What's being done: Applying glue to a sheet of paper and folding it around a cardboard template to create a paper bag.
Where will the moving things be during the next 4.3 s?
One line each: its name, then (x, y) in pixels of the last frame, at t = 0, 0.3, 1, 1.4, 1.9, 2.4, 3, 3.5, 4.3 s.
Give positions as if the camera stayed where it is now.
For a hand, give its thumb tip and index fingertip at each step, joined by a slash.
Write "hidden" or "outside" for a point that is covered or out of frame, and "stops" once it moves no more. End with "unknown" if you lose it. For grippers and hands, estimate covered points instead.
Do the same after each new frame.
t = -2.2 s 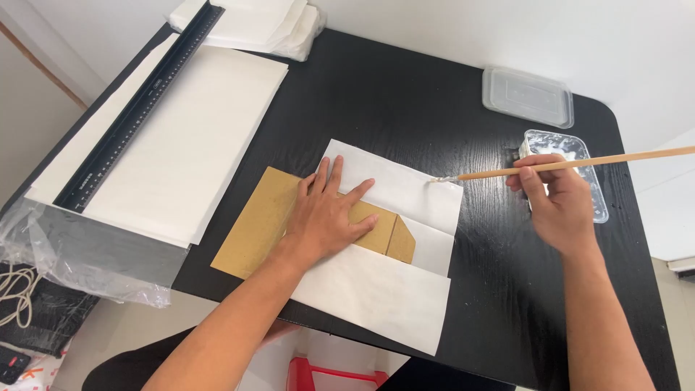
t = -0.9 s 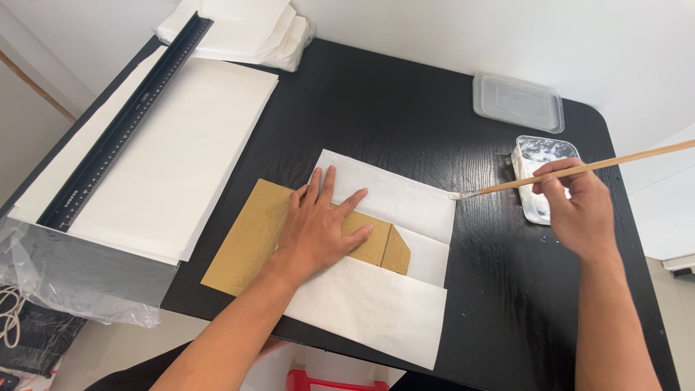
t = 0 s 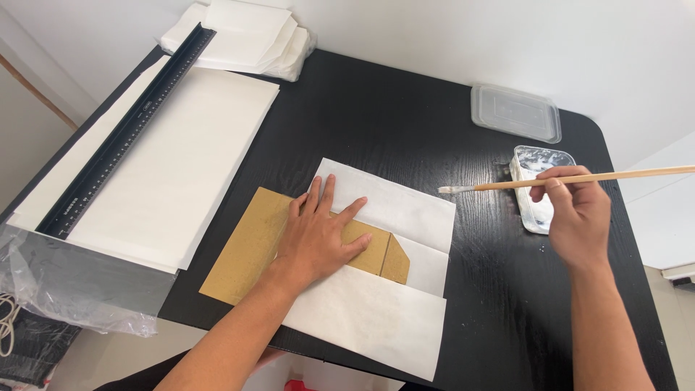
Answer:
long wooden glue brush: (573, 179) (536, 183) (584, 176) (569, 176) (496, 128) (427, 139) (426, 142) (445, 137) (499, 153)
right hand: (552, 179)/(538, 181) (501, 184)/(491, 184) (552, 185)/(539, 188) (544, 182)/(532, 185) (451, 133)/(447, 135) (397, 134)/(395, 141) (396, 136)/(393, 142) (411, 137)/(408, 144) (461, 155)/(457, 160)

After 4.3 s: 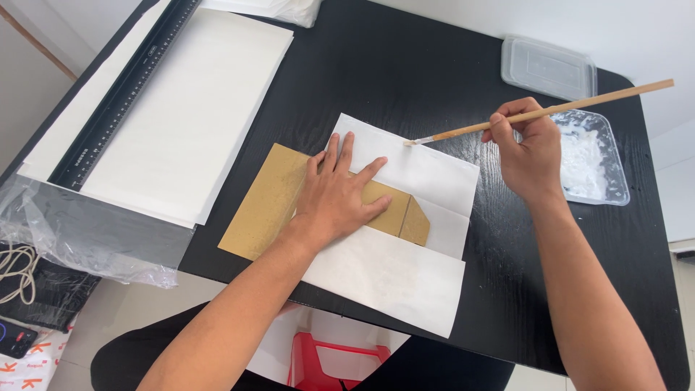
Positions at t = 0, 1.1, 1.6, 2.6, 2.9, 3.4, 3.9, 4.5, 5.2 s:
long wooden glue brush: (540, 113) (639, 151) (601, 151) (597, 144) (602, 144) (559, 139) (488, 125) (456, 115) (479, 103)
right hand: (497, 116)/(492, 121) (627, 140)/(628, 145) (563, 141)/(562, 146) (540, 146)/(539, 148) (557, 142)/(555, 144) (515, 135)/(511, 135) (448, 121)/(449, 121) (421, 117)/(419, 114) (440, 109)/(434, 108)

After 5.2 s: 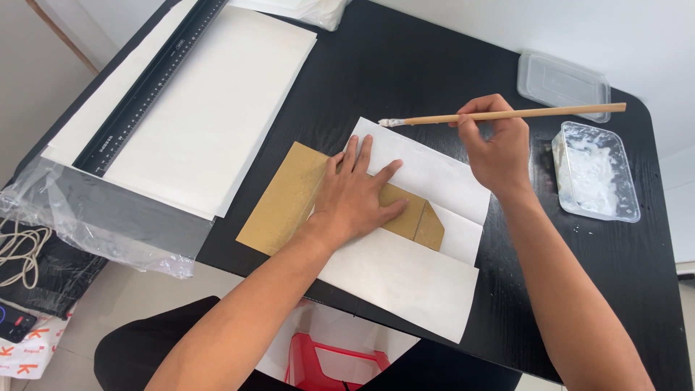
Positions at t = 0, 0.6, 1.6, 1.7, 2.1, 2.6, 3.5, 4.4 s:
long wooden glue brush: (503, 114) (503, 119) (571, 143) (573, 143) (579, 148) (602, 169) outside (668, 268)
left hand: (410, 202)/(398, 165) (412, 202)/(398, 165) (405, 199)/(399, 162) (405, 198)/(399, 162) (405, 199)/(399, 163) (404, 199)/(399, 162) (402, 201)/(386, 186) (412, 195)/(392, 180)
right hand: (463, 117)/(457, 116) (468, 123)/(460, 122) (527, 143)/(524, 147) (529, 140)/(524, 143) (531, 148)/(528, 150) (563, 164)/(559, 167) outside (638, 271)/(672, 244)

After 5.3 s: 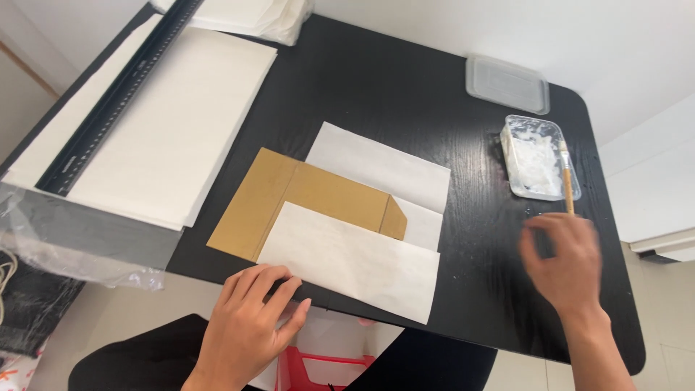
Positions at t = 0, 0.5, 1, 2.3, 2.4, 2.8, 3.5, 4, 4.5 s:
long wooden glue brush: (570, 209) (603, 223) (610, 210) (587, 211) stops
folded white paper sheet: (359, 223) (359, 223) (359, 223) (359, 223) (359, 223) (364, 216) (361, 215) (365, 209) (364, 216)
left hand: (306, 300)/(295, 286) (325, 296)/(312, 278) (327, 293)/(319, 274) (323, 290)/(320, 271) (323, 289)/(320, 270) (322, 288)/(320, 270) (320, 287)/(319, 272) (336, 279)/(333, 258) (346, 259)/(344, 235)
right hand: (527, 232)/(527, 224) (603, 234)/(609, 229) (609, 215)/(610, 205) (461, 213)/(457, 189) (465, 205)/(466, 185) (467, 164)/(475, 147) (395, 134)/(398, 144) (400, 129)/(398, 138) (381, 199)/(381, 195)

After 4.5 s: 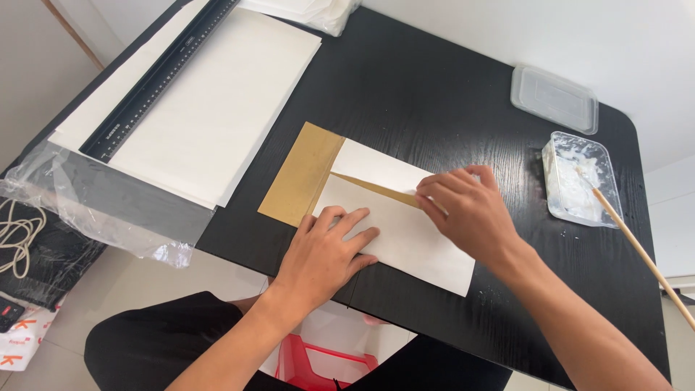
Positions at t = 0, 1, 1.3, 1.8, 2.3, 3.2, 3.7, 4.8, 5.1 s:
left hand: (377, 257)/(376, 232) (379, 254)/(377, 231) (380, 254)/(378, 231) (379, 252)/(378, 229) (399, 229)/(405, 214) (382, 253)/(379, 229) (383, 253)/(381, 231) (385, 258)/(388, 233) (386, 257)/(387, 233)
right hand: (418, 200)/(418, 196) (414, 212)/(411, 214) (414, 215)/(410, 216) (413, 219)/(408, 221) (417, 231)/(410, 223) (432, 222)/(429, 215) (422, 215)/(419, 211) (435, 199)/(430, 195) (424, 209)/(424, 208)

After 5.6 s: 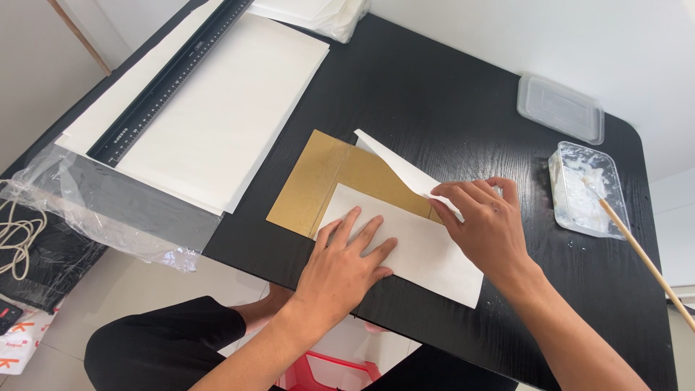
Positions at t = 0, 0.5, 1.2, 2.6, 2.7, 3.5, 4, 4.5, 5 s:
left hand: (393, 267)/(393, 243) (391, 269)/(392, 242) (391, 269)/(392, 243) (392, 268)/(394, 241) (392, 268)/(394, 241) (393, 269)/(394, 239) (394, 268)/(394, 240) (393, 267)/(392, 239) (402, 245)/(385, 206)
right hand: (434, 199)/(432, 194) (458, 179)/(447, 181) (446, 173)/(449, 171) (421, 217)/(420, 218) (422, 221)/(419, 220) (420, 222)/(417, 221) (418, 223)/(414, 222) (413, 230)/(409, 229) (416, 243)/(412, 241)

